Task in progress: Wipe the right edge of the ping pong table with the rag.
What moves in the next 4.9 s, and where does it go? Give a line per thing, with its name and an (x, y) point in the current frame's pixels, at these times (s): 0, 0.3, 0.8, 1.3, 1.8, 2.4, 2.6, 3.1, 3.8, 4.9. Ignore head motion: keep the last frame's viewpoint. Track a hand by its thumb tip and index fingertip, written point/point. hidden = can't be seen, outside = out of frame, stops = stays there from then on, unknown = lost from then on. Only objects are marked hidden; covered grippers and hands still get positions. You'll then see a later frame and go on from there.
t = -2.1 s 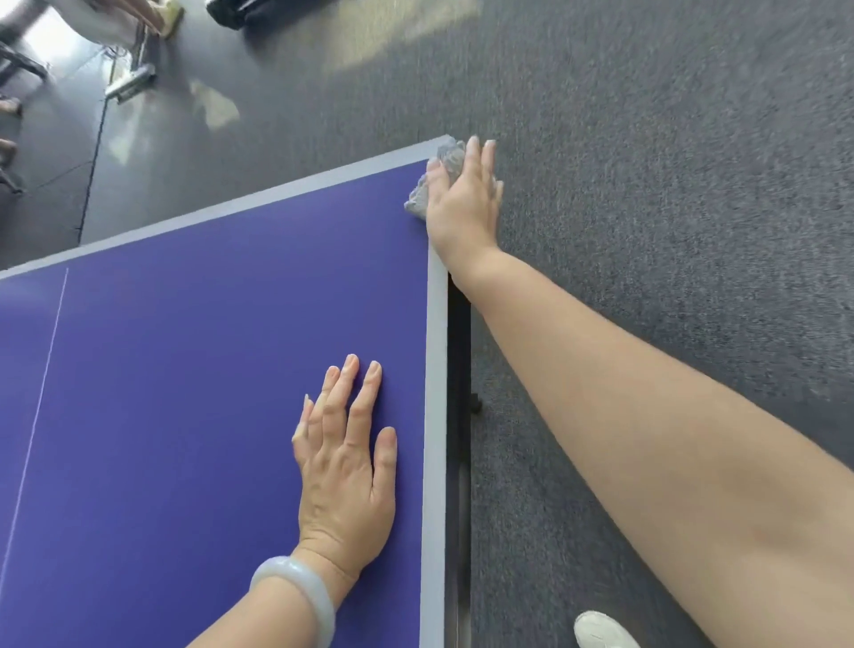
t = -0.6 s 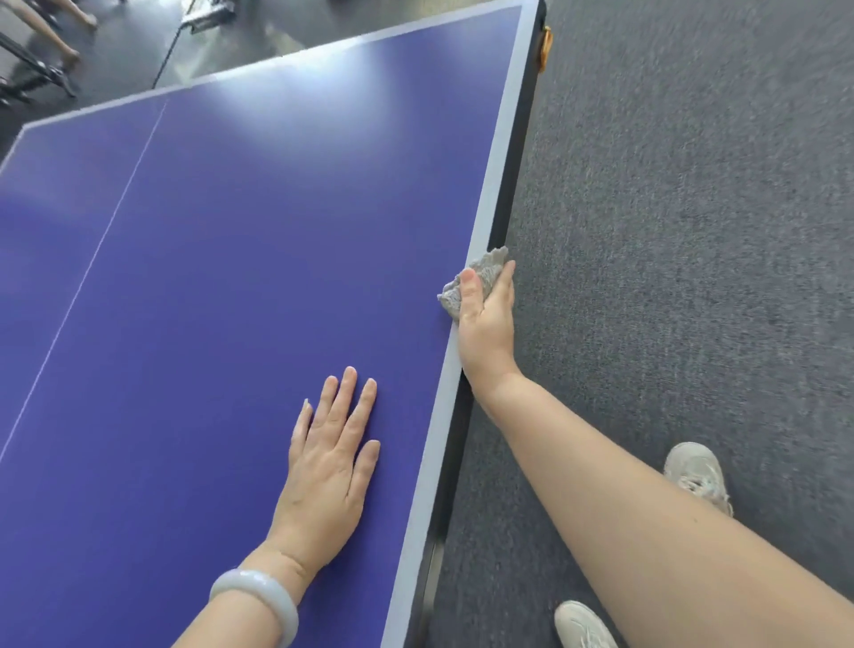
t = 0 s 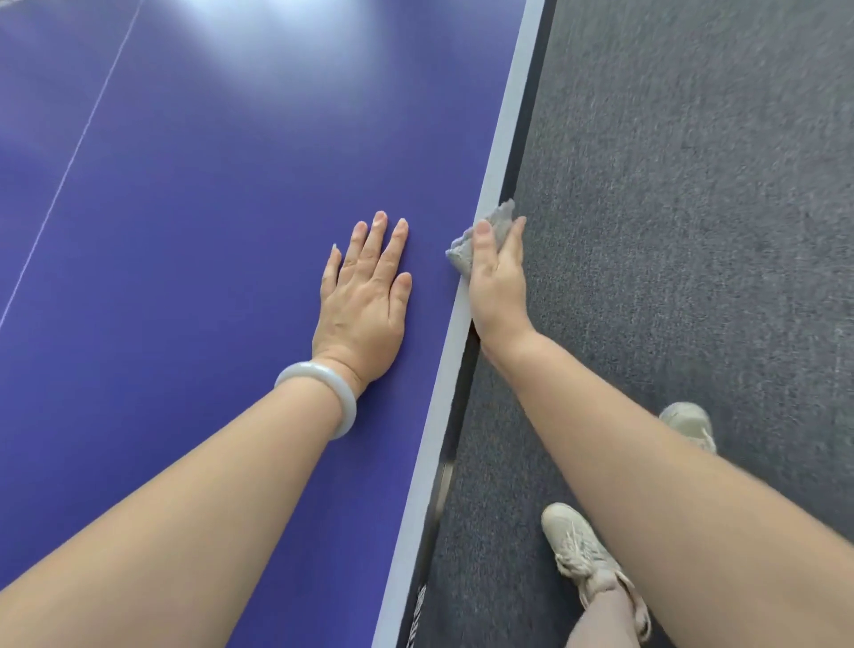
gray rag: (480, 238) (429, 461) (432, 446) outside (389, 638) outside outside outside outside outside
left hand: (399, 274)/(396, 224) (397, 272)/(397, 225) (364, 434)/(366, 385) outside/(268, 590) outside/(272, 590) outside outside outside outside outside
right hand: (478, 228)/(520, 221) (420, 454)/(469, 410) (419, 438)/(469, 398) outside/(425, 615) outside/(434, 594) outside outside outside outside outside

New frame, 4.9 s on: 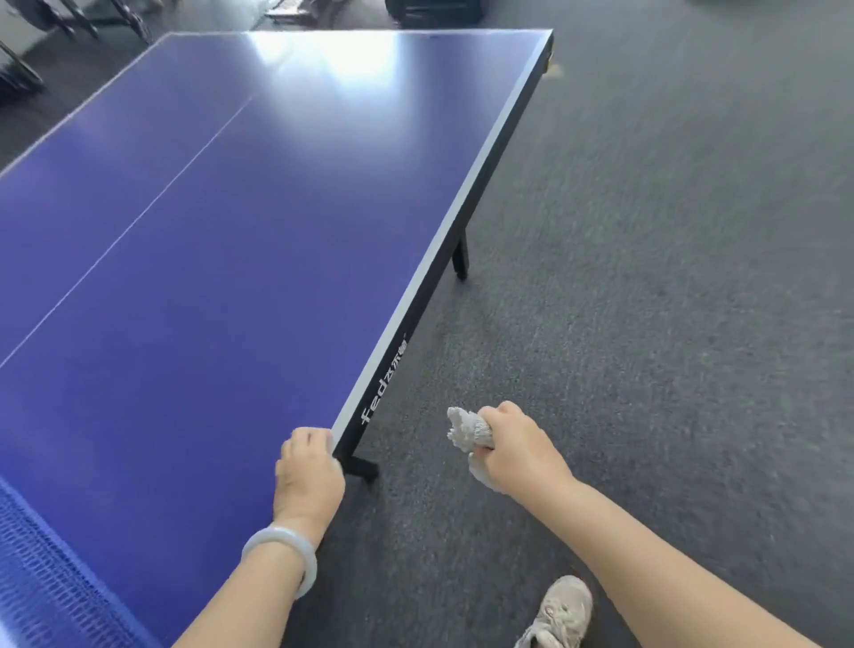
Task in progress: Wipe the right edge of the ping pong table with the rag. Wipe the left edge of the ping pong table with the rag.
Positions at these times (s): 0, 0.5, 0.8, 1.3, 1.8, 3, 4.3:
gray rag: (472, 437) (613, 241) (651, 65) outside outside (518, 37) (476, 37)
left hand: (319, 456)/(327, 434) (502, 265)/(517, 269) (532, 113)/(545, 117) (549, 26)/(553, 33) (525, 22)/(527, 30) (448, 32)/(433, 33) (451, 46)/(433, 34)
right hand: (476, 443)/(485, 437) (619, 247)/(634, 242) (654, 72)/(668, 66) outside outside (512, 31)/(504, 44) (468, 27)/(456, 37)

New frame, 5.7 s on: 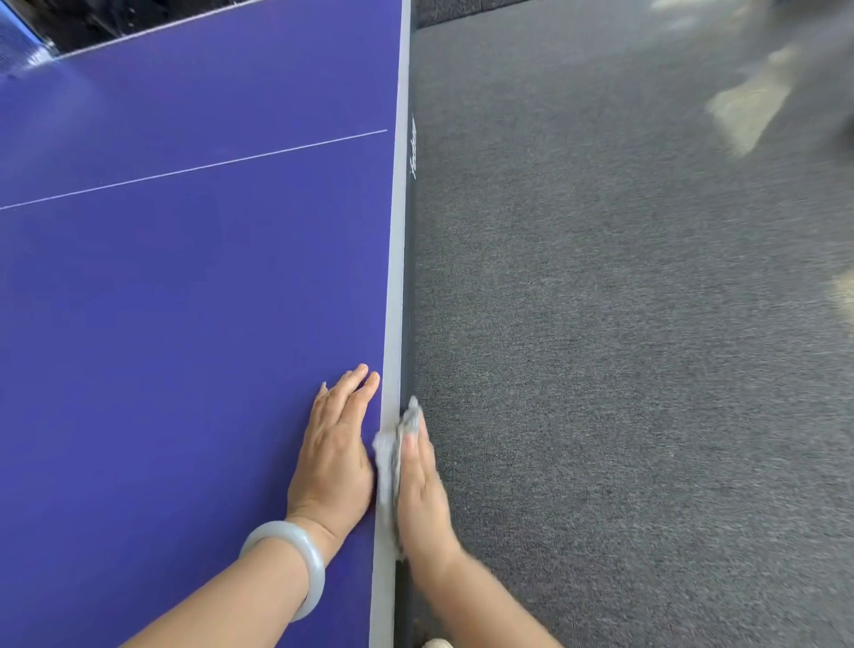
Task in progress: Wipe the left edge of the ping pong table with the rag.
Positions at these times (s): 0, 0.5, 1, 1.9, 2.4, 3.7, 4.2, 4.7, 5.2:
gray rag: (396, 461) (408, 396) (401, 350) (404, 276) (402, 278) (404, 185) (399, 374) (402, 326) (390, 488)
left hand: (342, 435)/(368, 375) (341, 443)/(370, 378) (342, 447)/(371, 379) (338, 284)/(327, 259) (341, 280)/(330, 260) (338, 282)/(328, 262) (331, 284)/(326, 254) (342, 380)/(345, 339) (340, 375)/(346, 337)
right hand: (420, 428)/(430, 397) (412, 376)/(409, 369) (407, 330)/(404, 323) (396, 251)/(410, 264) (390, 258)/(407, 255) (392, 175)/(410, 185) (380, 363)/(398, 340) (391, 320)/(399, 316) (378, 473)/(395, 443)

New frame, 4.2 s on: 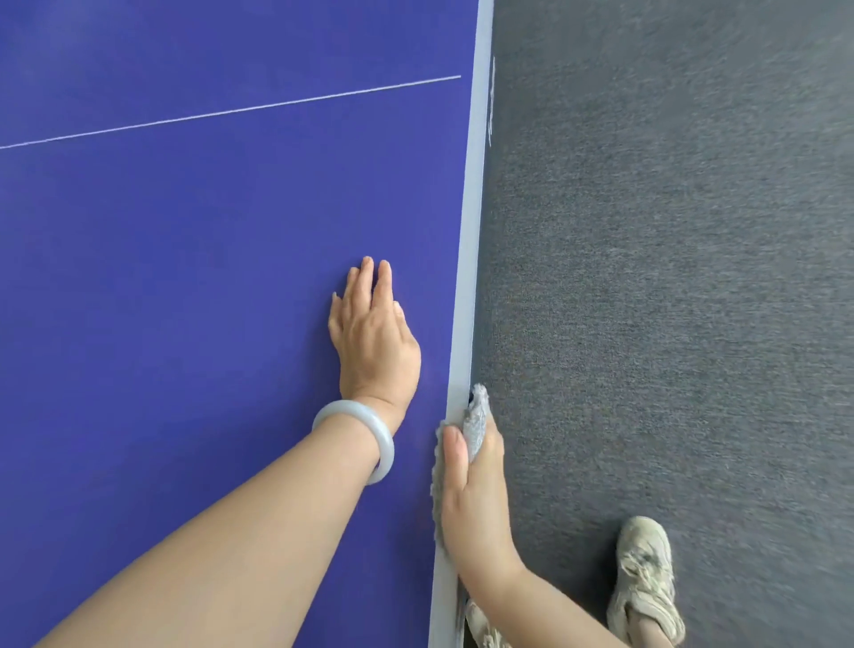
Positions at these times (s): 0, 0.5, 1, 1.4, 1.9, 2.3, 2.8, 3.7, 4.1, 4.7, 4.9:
gray rag: (462, 441) (466, 367) (444, 579) outside outside (455, 424) (467, 272) (473, 280) (481, 148) (481, 116) (481, 115)
left hand: (382, 305)/(377, 263) (394, 442)/(398, 390) (391, 439)/(400, 388) (394, 440)/(400, 388) (393, 445)/(402, 394) (370, 407)/(402, 379) (413, 228)/(414, 194) (415, 228)/(412, 201) (417, 229)/(411, 199) (417, 188)/(417, 174) (426, 75)/(419, 64)
right hand: (441, 428)/(462, 390) (455, 366)/(462, 349) (433, 569)/(451, 519) outside outside/(476, 647) (444, 414)/(459, 391) (460, 263)/(483, 249) (466, 252)/(463, 260) (475, 124)/(468, 137) (466, 86)/(481, 113) (471, 89)/(489, 103)

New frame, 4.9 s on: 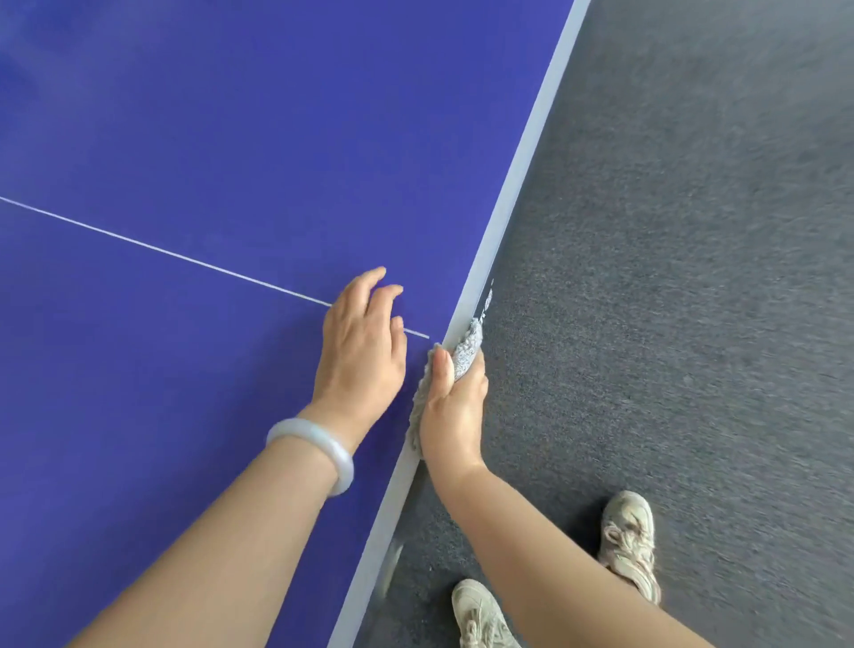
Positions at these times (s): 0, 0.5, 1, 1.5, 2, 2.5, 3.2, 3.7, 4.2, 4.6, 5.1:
gray rag: (450, 369) (485, 282) (499, 218) (497, 264) (507, 243) (508, 219) (550, 113) (563, 97) (600, 28) outside outside
left hand: (390, 322)/(391, 295) (467, 197)/(479, 163) (469, 194)/(480, 160) (469, 195)/(481, 161) (471, 193)/(481, 161) (467, 196)/(476, 165) (475, 169)/(481, 171) (550, 22)/outside (549, 17)/(553, 2) (554, 11)/outside (551, 17)/(555, 4)
right hand: (440, 350)/(471, 340) (475, 263)/(516, 246) (517, 219)/(533, 202) (509, 259)/(519, 242) (515, 244)/(526, 221) (523, 213)/(534, 195) (543, 97)/(564, 106) (547, 98)/(577, 81) (590, 17)/(606, 22) outside outside

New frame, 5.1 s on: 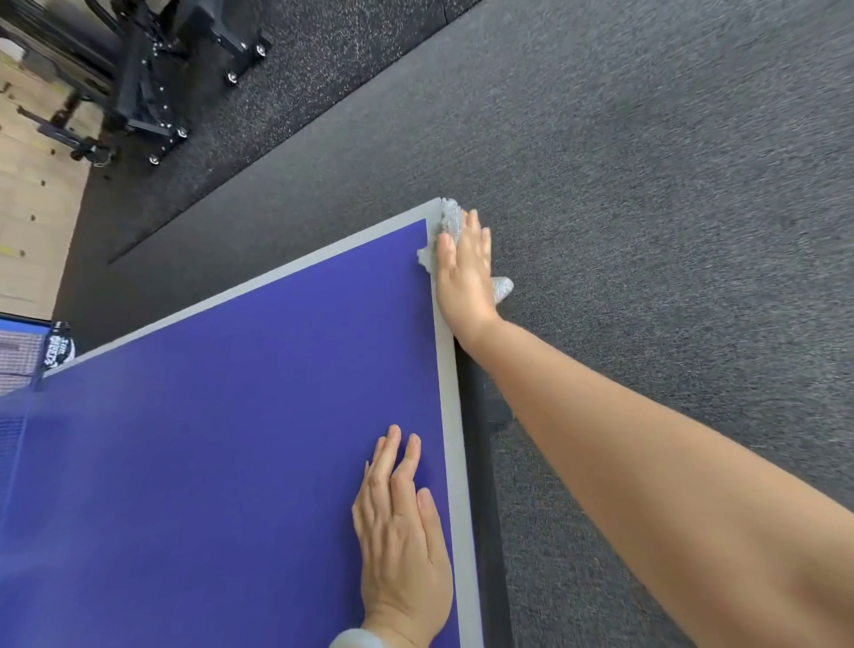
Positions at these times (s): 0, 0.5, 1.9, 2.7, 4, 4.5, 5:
gray rag: (451, 240) (461, 175) (472, 500) (474, 401) outside outside outside
left hand: (420, 492)/(418, 437) (418, 492)/(416, 437) (416, 490)/(415, 436) (395, 491)/(407, 439) outside outside outside
right hand: (448, 237)/(467, 211) (463, 202)/(483, 165) (459, 520)/(478, 456) (462, 419)/(482, 376) outside outside outside

